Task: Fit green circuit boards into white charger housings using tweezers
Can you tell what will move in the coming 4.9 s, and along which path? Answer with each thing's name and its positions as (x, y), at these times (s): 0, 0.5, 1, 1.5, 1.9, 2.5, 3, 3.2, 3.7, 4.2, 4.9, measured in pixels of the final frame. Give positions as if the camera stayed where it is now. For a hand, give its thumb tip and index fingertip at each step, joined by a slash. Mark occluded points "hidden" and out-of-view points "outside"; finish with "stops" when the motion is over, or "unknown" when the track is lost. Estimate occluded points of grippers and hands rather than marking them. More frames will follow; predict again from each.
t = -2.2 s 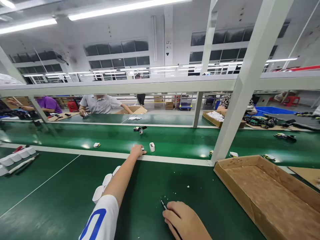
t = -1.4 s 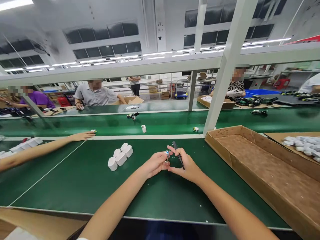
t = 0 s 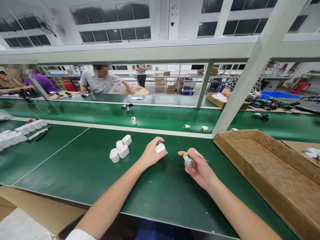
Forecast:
black tweezers: (201, 157) (204, 155) (190, 154) (199, 155) (192, 167) (191, 175) (187, 178) (190, 175) (215, 179) (197, 173) (190, 172)
green circuit board: (188, 160) (185, 154) (183, 158) (182, 156) (175, 167) (176, 171) (174, 173) (175, 171) (189, 174) (177, 172) (174, 170)
white charger housing: (161, 149) (165, 150) (170, 146) (169, 155) (172, 165) (173, 166) (173, 167) (173, 167) (171, 164) (173, 168) (172, 165)
left hand: (165, 151)/(164, 144) (173, 155)/(170, 143) (172, 152)/(170, 140) (174, 173)/(172, 157) (176, 183)/(182, 167) (177, 181)/(175, 170) (178, 180)/(180, 170) (179, 183)/(181, 172) (179, 186)/(179, 170) (183, 190)/(189, 174) (180, 180)/(187, 168)
right hand: (187, 149)/(192, 156) (190, 147)/(196, 153) (177, 161)/(187, 157) (181, 162)/(195, 157) (174, 175)/(188, 172) (175, 179)/(184, 182) (173, 179)/(179, 183) (172, 179)/(186, 179) (184, 183)/(205, 185) (174, 179)/(195, 179) (171, 185)/(187, 176)

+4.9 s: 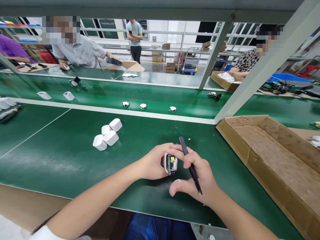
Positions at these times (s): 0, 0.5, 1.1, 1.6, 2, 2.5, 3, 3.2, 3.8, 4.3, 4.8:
black tweezers: (191, 168) (188, 156) (218, 170) (199, 172) (196, 174) (189, 176) (189, 156) (191, 149) (189, 161) (189, 160) (186, 163)
green circuit board: (170, 163) (171, 157) (188, 165) (175, 167) (174, 168) (171, 170) (170, 162) (170, 157) (167, 150) (168, 150) (166, 148)
white charger housing: (168, 163) (169, 158) (170, 157) (170, 166) (170, 167) (168, 168) (169, 162) (169, 157) (165, 149) (165, 149) (163, 147)
left hand: (177, 173)/(186, 160) (173, 165)/(174, 158) (173, 169)/(175, 157) (181, 179)/(183, 167) (181, 181)/(179, 169) (178, 175)/(180, 164) (173, 165)/(172, 160) (171, 160)/(171, 155) (160, 154)/(168, 148) (158, 153)/(167, 147) (155, 149)/(165, 144)
right hand: (165, 182)/(187, 172) (169, 165)/(185, 157) (182, 176)/(210, 177) (170, 177)/(196, 178) (169, 178)/(193, 182) (165, 186)/(185, 183) (167, 167)/(185, 160) (180, 157)/(185, 152) (182, 157)/(178, 158) (182, 155)/(178, 159) (180, 158)/(177, 163)

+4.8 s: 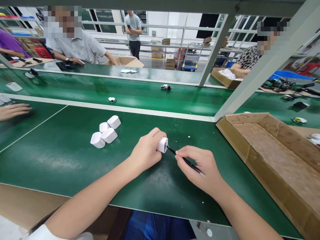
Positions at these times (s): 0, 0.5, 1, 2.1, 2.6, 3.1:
black tweezers: (186, 161) (190, 163) (198, 150) (196, 153) (178, 151) (181, 152)
green circuit board: (166, 145) (167, 144) (164, 139) (167, 138) (161, 96) (155, 99)
white charger housing: (163, 145) (165, 144) (165, 139) (169, 138) (163, 93) (108, 98)
left hand: (155, 147)/(165, 142) (166, 147)/(167, 142) (174, 147)/(166, 137) (168, 142)/(167, 139) (166, 100)/(162, 96) (145, 105)/(143, 96)
right hand: (180, 155)/(177, 161) (182, 157)/(179, 162) (187, 148)/(185, 145) (183, 147)/(179, 146) (171, 149)/(169, 149) (175, 149)/(170, 149)

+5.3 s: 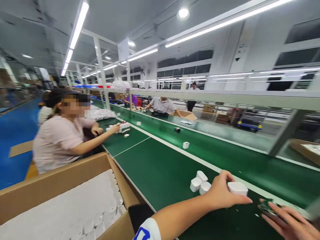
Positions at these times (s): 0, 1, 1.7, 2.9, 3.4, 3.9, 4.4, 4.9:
black tweezers: (280, 219) hidden hidden (292, 227) (288, 227) (295, 238) (284, 225) (277, 224)
white charger housing: (238, 189) (247, 214) (248, 210) (248, 215) (250, 219) (253, 225) (248, 215) (254, 223)
green circuit board: (267, 209) (276, 217) (281, 217) (264, 221) (261, 221) (265, 228) (256, 216) (260, 223)
left hand: (251, 202)/(236, 182) (260, 238)/(254, 213) (263, 235)/(253, 209) (257, 235)/(260, 212) outside/(267, 222) (259, 238)/(269, 224) (251, 225)/(259, 210) (255, 226)/(265, 218)
right hand: (267, 194)/(272, 203) (285, 217)/(288, 219) (291, 209)/(280, 208) (252, 229)/(255, 207) (251, 228)/(252, 208) (252, 231)/(256, 217) (250, 227)/(254, 199) (248, 219)/(254, 202)

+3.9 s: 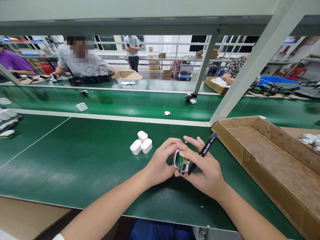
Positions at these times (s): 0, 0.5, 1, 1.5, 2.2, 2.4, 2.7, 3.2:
black tweezers: (203, 153) (198, 145) (194, 146) (197, 151) (202, 160) (201, 163) (200, 171) (215, 181)
white charger housing: (178, 160) (176, 152) (179, 157) (173, 153) (175, 157) (176, 158) (173, 152) (175, 149)
green circuit board: (182, 164) (178, 153) (181, 156) (174, 152) (177, 157) (178, 158) (174, 152) (175, 149)
left hand: (184, 165)/(189, 151) (179, 157)/(183, 143) (182, 157)/(187, 147) (187, 164)/(177, 149) (180, 164)/(178, 156) (181, 163)/(179, 158) (174, 156)/(175, 151) (182, 156)/(176, 147)
right hand: (178, 164)/(179, 154) (177, 163)/(180, 136) (176, 156)/(181, 137) (186, 142)/(185, 145) (187, 155)/(187, 162) (185, 161)/(189, 166) (184, 158)/(192, 173) (197, 167)/(195, 165)

